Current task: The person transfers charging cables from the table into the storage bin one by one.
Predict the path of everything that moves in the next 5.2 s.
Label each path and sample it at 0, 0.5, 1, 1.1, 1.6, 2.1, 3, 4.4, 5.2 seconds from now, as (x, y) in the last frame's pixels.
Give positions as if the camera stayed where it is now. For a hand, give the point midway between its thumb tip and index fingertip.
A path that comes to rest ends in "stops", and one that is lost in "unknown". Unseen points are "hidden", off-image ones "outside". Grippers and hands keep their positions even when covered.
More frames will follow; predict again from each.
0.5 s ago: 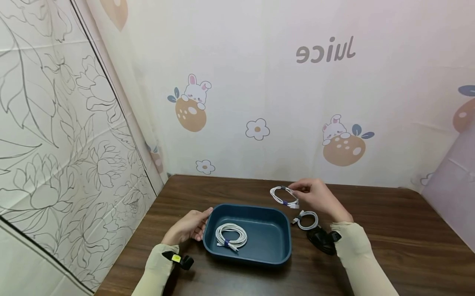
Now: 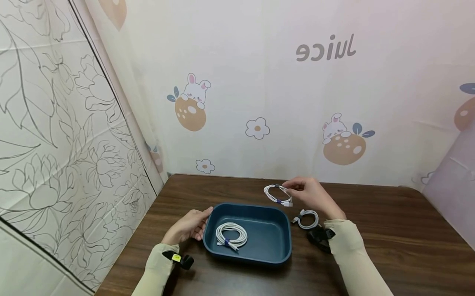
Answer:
white coiled cable with black and blue ties: (278, 195) (269, 196) (258, 201) (257, 201) (252, 203) (247, 205) (240, 211) (236, 228) (237, 229)
right hand: (293, 191) (284, 192) (272, 196) (270, 197) (265, 198) (260, 199) (252, 204) (245, 220) (246, 219)

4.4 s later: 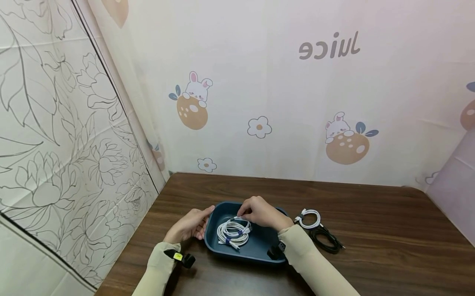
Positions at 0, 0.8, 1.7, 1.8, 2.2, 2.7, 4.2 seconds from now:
right hand: (246, 219) (248, 218) (255, 208) (256, 207) (265, 201) (276, 195) (333, 183)

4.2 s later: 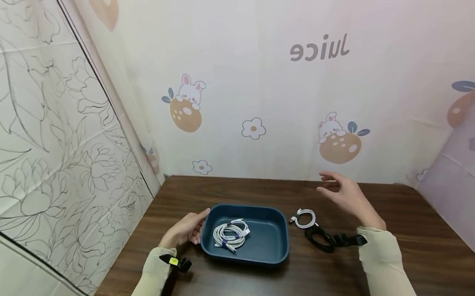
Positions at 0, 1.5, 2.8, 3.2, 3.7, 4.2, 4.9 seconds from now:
right hand: (327, 182) (325, 192) (320, 202) (317, 206) (316, 211) (315, 213) (316, 215)

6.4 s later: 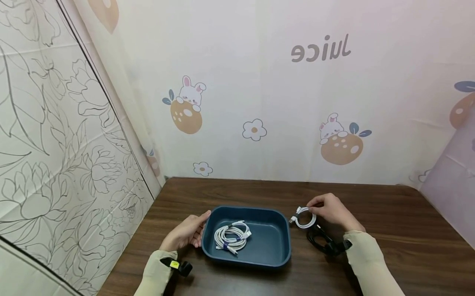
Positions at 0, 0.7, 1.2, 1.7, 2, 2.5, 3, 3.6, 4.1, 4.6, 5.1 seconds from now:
small white coiled cable: (305, 217) (305, 213) (306, 211) (306, 209) (305, 207) (305, 207) (304, 207) (301, 208) (297, 208) (292, 210) (289, 210)
right hand: (316, 211) (317, 207) (319, 204) (319, 202) (319, 200) (318, 200) (317, 199) (314, 199) (309, 200) (304, 202) (300, 203)

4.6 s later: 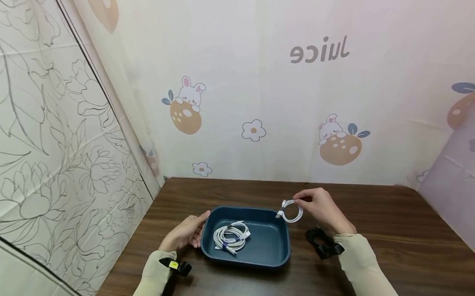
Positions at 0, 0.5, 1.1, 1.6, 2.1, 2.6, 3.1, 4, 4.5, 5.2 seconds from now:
small white coiled cable: (291, 210) (288, 211) (278, 214) (268, 214) (255, 217) (246, 219) (239, 229) (242, 240) (244, 242) (245, 243)
right hand: (303, 202) (299, 203) (289, 204) (278, 205) (264, 207) (255, 207) (245, 216) (242, 226) (243, 228) (247, 216)

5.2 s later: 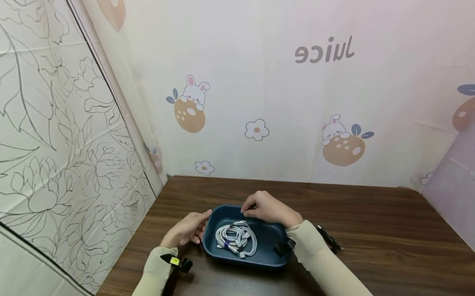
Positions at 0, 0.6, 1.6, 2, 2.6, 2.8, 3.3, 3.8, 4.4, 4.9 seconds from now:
right hand: (250, 215) (275, 204) (309, 204) (321, 202) (333, 201) (338, 200) (347, 202) (352, 201) (356, 206) (350, 213)

